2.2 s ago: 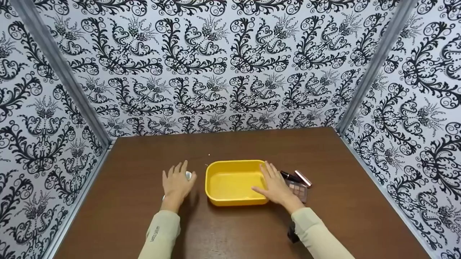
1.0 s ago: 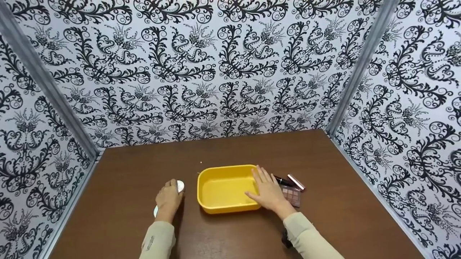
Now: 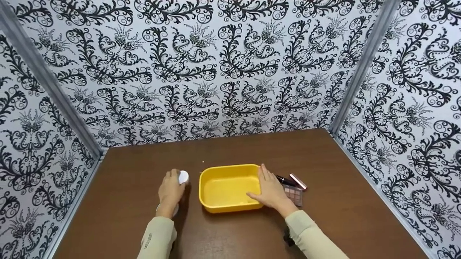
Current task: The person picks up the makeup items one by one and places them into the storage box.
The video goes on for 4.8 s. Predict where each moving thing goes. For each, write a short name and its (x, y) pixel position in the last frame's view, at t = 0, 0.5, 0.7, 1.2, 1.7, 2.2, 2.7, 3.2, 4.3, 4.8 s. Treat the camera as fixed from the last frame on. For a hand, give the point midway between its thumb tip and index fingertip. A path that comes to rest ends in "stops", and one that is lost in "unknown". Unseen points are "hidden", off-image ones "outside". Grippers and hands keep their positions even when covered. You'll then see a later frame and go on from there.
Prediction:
small white cream jar: (182, 178) (195, 172) (200, 172) (210, 175) (214, 178) (216, 183) (216, 183) (217, 183) (213, 184) (213, 184)
left hand: (184, 180) (196, 174) (202, 173) (212, 177) (216, 180) (218, 183) (216, 182) (215, 183) (188, 192) (176, 205)

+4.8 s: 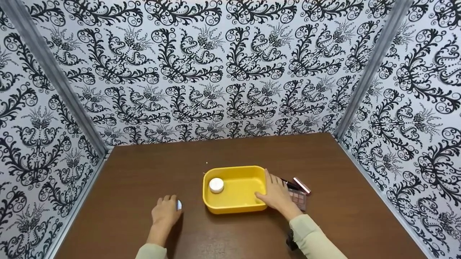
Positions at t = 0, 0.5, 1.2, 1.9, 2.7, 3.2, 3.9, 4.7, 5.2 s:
round pale blue compact: (174, 206) (174, 207) (175, 206) (180, 192) (195, 179) (209, 178) (224, 180) (232, 184) (234, 184)
left hand: (180, 205) (178, 209) (178, 206) (183, 193) (199, 180) (213, 179) (227, 182) (237, 185) (239, 184)

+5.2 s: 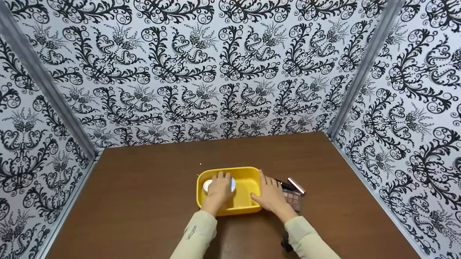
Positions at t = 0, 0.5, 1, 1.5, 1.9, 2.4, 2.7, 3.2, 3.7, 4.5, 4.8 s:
left hand: (233, 186) (234, 187) (230, 188) (230, 186) (217, 179) (208, 182) stops
right hand: (257, 183) (257, 184) (257, 184) (257, 183) (257, 183) (257, 184) (257, 184) (258, 183) (258, 183) (274, 188) (282, 193)

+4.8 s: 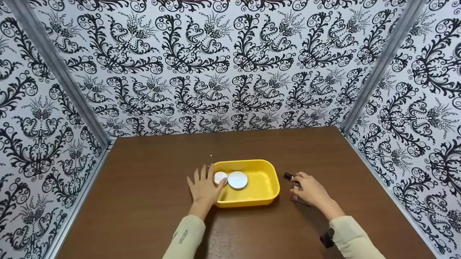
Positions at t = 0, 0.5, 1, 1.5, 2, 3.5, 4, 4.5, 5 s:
square eyeshadow palette: (297, 198) (297, 198) (299, 194) (299, 194) (300, 194) (298, 181) (287, 172) (267, 170) (258, 179)
right hand: (293, 187) (302, 193) (303, 195) (304, 196) (306, 194) (304, 176) (293, 166) (272, 164) (261, 173)

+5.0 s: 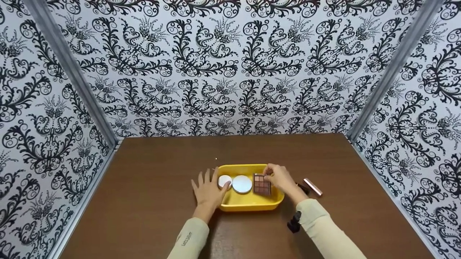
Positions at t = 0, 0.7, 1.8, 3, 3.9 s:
right hand: (266, 178) (260, 192) (260, 187) (293, 181) (297, 191)

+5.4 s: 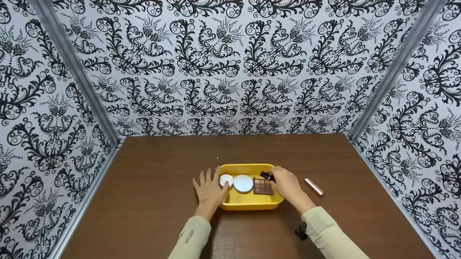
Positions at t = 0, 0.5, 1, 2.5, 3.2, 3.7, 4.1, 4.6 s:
black lipstick tube: (269, 176) (258, 184) (256, 192) (263, 201) stops
right hand: (270, 179) (259, 188) (257, 196) (270, 179) (294, 180) (309, 183) (314, 187) (315, 186)

